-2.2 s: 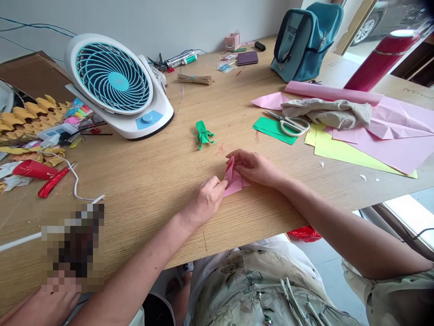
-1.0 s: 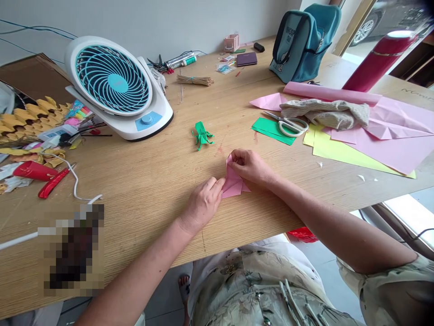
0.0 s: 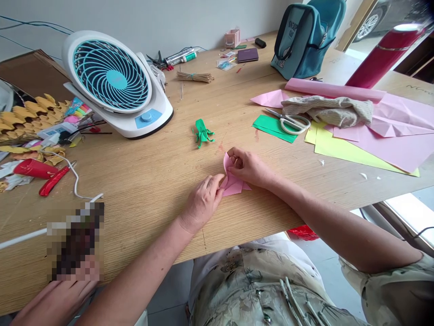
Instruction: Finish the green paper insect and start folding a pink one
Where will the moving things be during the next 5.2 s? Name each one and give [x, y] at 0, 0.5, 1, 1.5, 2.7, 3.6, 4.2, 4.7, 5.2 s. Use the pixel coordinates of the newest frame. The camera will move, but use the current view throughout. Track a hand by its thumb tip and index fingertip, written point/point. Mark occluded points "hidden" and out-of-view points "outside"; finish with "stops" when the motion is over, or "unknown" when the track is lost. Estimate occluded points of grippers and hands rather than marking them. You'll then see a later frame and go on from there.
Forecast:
pink folded paper: [233, 180] [232, 180] [232, 179] [223, 182] [219, 188] [221, 187] [219, 187] [220, 185] [223, 184]
left hand: [221, 188]/[225, 179] [221, 188]/[227, 181] [222, 189]/[231, 181] [205, 172]/[213, 163] [205, 191]/[204, 190] [208, 188]/[208, 191] [206, 187]/[202, 186] [207, 184]/[207, 184] [212, 182]/[211, 185]
right hand: [233, 169]/[230, 164] [234, 172]/[232, 171] [232, 168]/[230, 165] [230, 174]/[223, 171] [227, 202]/[221, 196] [228, 203]/[223, 197] [228, 203]/[222, 196] [230, 203]/[214, 190] [231, 198]/[218, 193]

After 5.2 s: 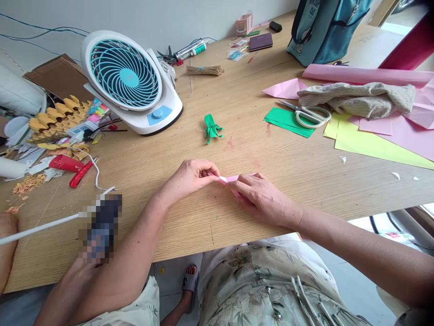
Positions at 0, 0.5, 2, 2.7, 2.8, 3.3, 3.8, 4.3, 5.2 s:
pink folded paper: [231, 181] [230, 184] [231, 185] [232, 182] [231, 182] [234, 185] [235, 187] stops
left hand: [220, 178]/[219, 181] [224, 185]/[226, 186] [228, 184]/[223, 186] [226, 181]/[224, 183] [226, 181]/[225, 184] [227, 180]/[228, 179] [230, 180]/[229, 181] [232, 185]/[236, 189] [238, 194]/[234, 198]
right hand: [239, 195]/[226, 189] [240, 199]/[228, 197] [241, 199]/[231, 198] [241, 198]/[232, 198] [242, 197]/[232, 197] [242, 195]/[237, 198] [242, 194]/[240, 202] [247, 186]/[241, 190] [242, 199]/[243, 202]

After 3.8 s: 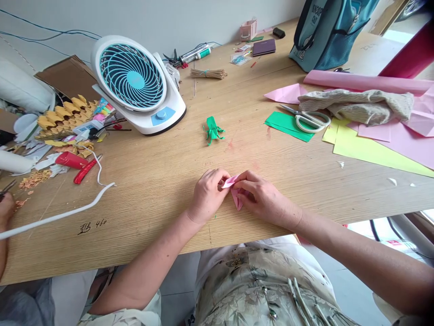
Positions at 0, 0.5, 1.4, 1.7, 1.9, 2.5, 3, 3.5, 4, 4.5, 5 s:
left hand: [230, 180]/[229, 182] [231, 186]/[235, 190] [237, 194]/[233, 199] [234, 197]/[236, 198] [234, 197]/[236, 198] [235, 198]/[236, 197] [233, 195]/[236, 195] [236, 199]/[236, 197] [235, 192]/[234, 196] [236, 193]/[234, 198] [230, 198]/[236, 198]
right hand: [241, 194]/[238, 203] [246, 187]/[240, 191] [241, 200]/[242, 203] [240, 201]/[242, 204] [240, 203]/[243, 207] [248, 203]/[241, 209] [246, 204]/[242, 208] [243, 201]/[242, 205] [243, 200]/[240, 198] [241, 204]/[241, 208] [240, 210]/[243, 213]

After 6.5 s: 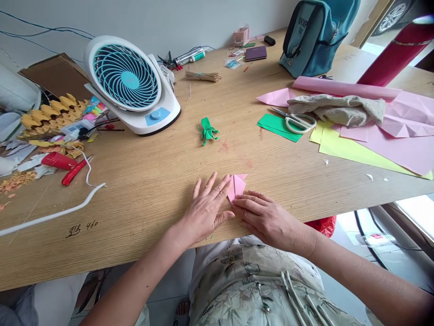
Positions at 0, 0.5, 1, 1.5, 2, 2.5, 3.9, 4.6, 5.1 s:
pink folded paper: [237, 186] [238, 186] [237, 190] [236, 191] [235, 193] [235, 192] [224, 173] [226, 177] [227, 181]
left hand: [237, 219]/[235, 184] [244, 222]/[245, 187] [247, 236]/[246, 197] [248, 239]/[250, 197] [247, 239]/[247, 201] [244, 235]/[235, 198] [235, 175]/[231, 157] [228, 176]/[230, 166] [225, 173]/[231, 167]
right hand: [241, 222]/[233, 216] [243, 227]/[234, 221] [255, 194]/[246, 188] [242, 187]/[246, 186] [239, 195]/[227, 189] [237, 201]/[232, 199] [229, 163]/[221, 162] [230, 169]/[224, 166] [231, 170]/[231, 173]

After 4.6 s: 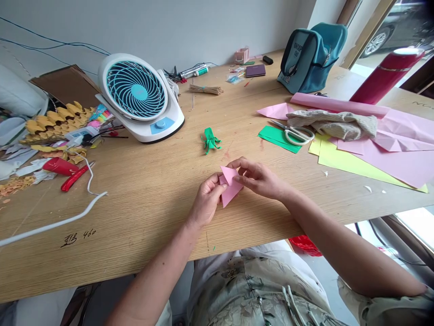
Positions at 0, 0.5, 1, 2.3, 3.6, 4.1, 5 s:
right hand: [234, 178]/[228, 175] [236, 179]/[235, 183] [239, 177]/[233, 178] [234, 177]/[238, 177] [229, 184]/[235, 180] [230, 185]/[235, 183] [229, 181]/[235, 185]

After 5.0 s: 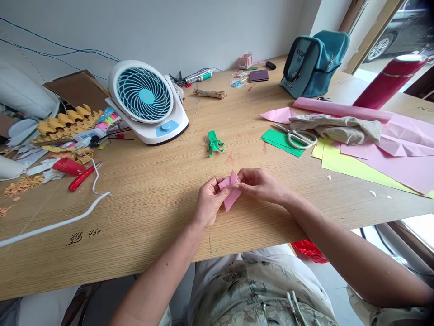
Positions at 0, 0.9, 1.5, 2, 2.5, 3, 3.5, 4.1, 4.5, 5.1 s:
left hand: [238, 186]/[233, 180] [235, 183]/[230, 179] [228, 182]/[227, 180] [231, 182]/[225, 178] [231, 183]/[228, 183] [228, 181]/[229, 178] [230, 181]/[230, 175] [235, 185]/[230, 177] [235, 185]/[236, 183] [227, 188]/[230, 190]
right hand: [232, 184]/[238, 187] [230, 191]/[236, 193] [230, 189]/[236, 189] [229, 191]/[231, 190] [233, 189]/[238, 190] [229, 189]/[230, 184] [230, 188]/[232, 188] [231, 179]/[235, 181] [232, 178]/[236, 179] [228, 185]/[238, 184]

